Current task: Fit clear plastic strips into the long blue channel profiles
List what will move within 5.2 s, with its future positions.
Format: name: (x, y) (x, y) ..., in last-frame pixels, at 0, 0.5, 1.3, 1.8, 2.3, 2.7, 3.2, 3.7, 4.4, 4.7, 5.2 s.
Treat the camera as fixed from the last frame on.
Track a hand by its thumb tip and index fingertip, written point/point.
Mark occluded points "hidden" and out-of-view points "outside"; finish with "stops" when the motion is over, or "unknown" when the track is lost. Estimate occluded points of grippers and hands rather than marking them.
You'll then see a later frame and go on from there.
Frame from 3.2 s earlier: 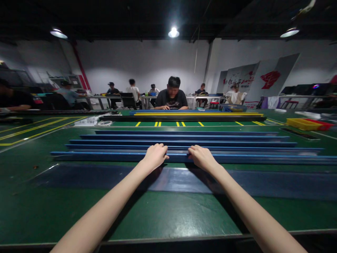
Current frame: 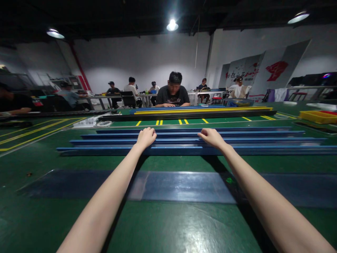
long blue channel profile: (182, 140) (182, 139) (182, 133) (181, 119) (183, 141) (181, 156) (180, 155) (182, 156) (180, 155) (177, 153) (168, 157)
left hand: (154, 133)/(154, 135) (165, 133)/(164, 135) (169, 133)/(163, 133) (166, 121)/(160, 120) (160, 144)/(152, 144) (161, 159)/(154, 157) (161, 159)/(154, 158) (161, 162)/(155, 160) (160, 159)/(155, 158) (158, 157)/(152, 156) (146, 161)/(140, 161)
right hand: (198, 134)/(201, 138) (198, 135)/(196, 135) (190, 132)/(196, 133) (194, 123)/(199, 121) (201, 139)/(211, 139) (200, 156)/(209, 156) (199, 159)/(207, 157) (200, 161)/(208, 160) (197, 159)/(205, 157) (193, 158)/(200, 156) (184, 161)/(190, 159)

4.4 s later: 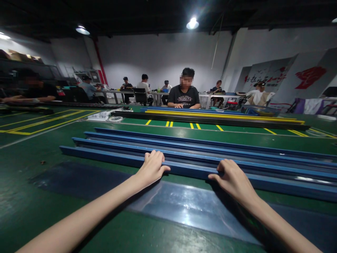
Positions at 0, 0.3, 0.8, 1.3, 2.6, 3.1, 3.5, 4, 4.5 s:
long blue channel profile: (193, 168) (189, 165) (178, 168) (163, 166) (155, 167) (151, 167) (150, 169) (149, 168) (147, 168)
left hand: (168, 167)/(162, 165) (165, 164)/(160, 162) (153, 167)/(147, 165) (124, 161)/(119, 162) (154, 165)/(157, 169) (194, 175)/(192, 173) stops
right hand: (210, 173)/(220, 174) (205, 171)/(214, 171) (195, 174)/(202, 173) (196, 172)/(196, 169) (220, 177)/(217, 180) (210, 176)/(208, 177) stops

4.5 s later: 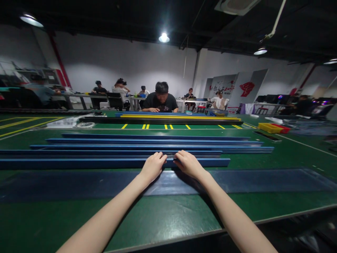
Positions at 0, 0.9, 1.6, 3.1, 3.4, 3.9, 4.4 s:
clear plastic strip: (165, 183) (166, 182) (166, 181) (164, 159) (164, 157) stops
left hand: (164, 161)/(165, 162) (164, 161)/(166, 161) (164, 162)/(166, 162) (170, 164)/(170, 155) (172, 169)/(171, 156) (169, 164)/(165, 153) (167, 160)/(161, 153)
right hand: (176, 161)/(176, 161) (178, 177)/(180, 173) (178, 179)/(180, 171) (192, 148)/(195, 149) (198, 147)/(200, 148) (202, 146)/(204, 147) (202, 147)/(202, 148)

